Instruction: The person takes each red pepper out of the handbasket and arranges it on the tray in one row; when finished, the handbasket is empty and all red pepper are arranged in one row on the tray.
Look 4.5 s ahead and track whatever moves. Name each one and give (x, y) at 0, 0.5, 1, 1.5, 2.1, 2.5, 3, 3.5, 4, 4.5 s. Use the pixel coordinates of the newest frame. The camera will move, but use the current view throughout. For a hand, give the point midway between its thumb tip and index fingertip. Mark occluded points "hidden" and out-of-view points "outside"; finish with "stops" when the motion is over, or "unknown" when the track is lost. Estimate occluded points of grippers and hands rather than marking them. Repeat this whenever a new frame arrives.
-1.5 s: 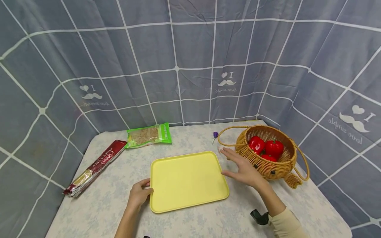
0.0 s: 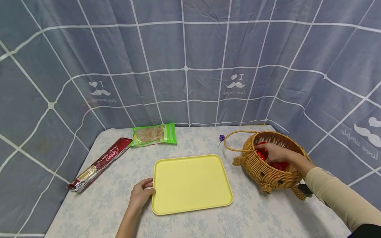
red bell pepper: hidden (261, 155) (261, 153) (263, 152) (269, 144) (262, 140) (240, 138) (219, 145) (198, 157) (178, 160)
right hand: (257, 157) (256, 157) (256, 154) (262, 151) (272, 140) (265, 136) (243, 134) (220, 141) (198, 153) (179, 157)

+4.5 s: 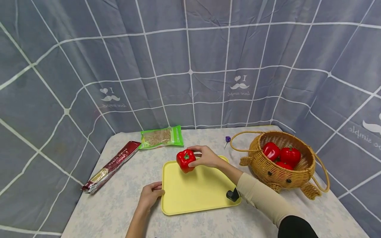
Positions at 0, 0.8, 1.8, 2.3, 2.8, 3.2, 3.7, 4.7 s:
red bell pepper: (186, 160) (170, 162) stops
right hand: (186, 157) (169, 160) (169, 159) (181, 146) (214, 134) (246, 129) (271, 132) (284, 152)

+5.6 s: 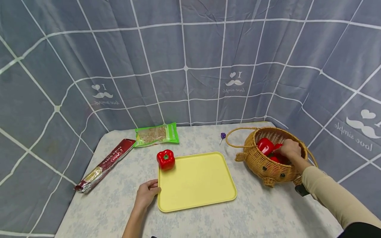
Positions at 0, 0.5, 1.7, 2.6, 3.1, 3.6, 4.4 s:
red bell pepper: (279, 149) (279, 149) (281, 141) (259, 129) (235, 129) (215, 132) (191, 150)
right hand: (278, 151) (279, 151) (281, 141) (259, 128) (235, 127) (214, 131) (190, 150)

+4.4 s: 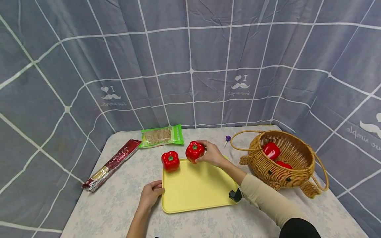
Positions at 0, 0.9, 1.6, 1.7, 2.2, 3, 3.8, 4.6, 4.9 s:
red bell pepper: (195, 151) (188, 158) stops
right hand: (194, 151) (187, 157) (190, 154) (191, 152) (217, 136) (256, 131) (270, 137) (274, 149) (272, 151)

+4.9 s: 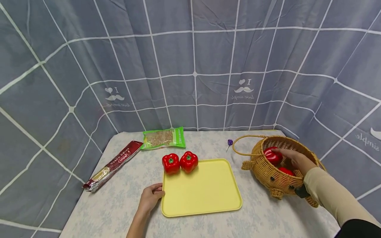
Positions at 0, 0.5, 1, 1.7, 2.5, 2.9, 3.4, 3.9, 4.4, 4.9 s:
red bell pepper: (273, 155) (271, 153) (275, 152) (280, 144) (259, 133) (244, 133) (226, 140) (214, 151) (208, 158) (205, 159)
right hand: (275, 156) (272, 154) (276, 150) (282, 140) (262, 130) (246, 130) (227, 138) (215, 148) (208, 156) (205, 157)

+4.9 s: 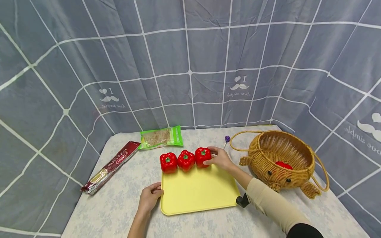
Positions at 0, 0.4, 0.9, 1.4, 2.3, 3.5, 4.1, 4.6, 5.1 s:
red bell pepper: (284, 165) (284, 165) (284, 165) (284, 165) (284, 165) (284, 165) (282, 164) (281, 162) (280, 156)
right hand: (203, 155) (204, 155) (204, 156) (214, 149) (254, 132) (280, 159) unknown

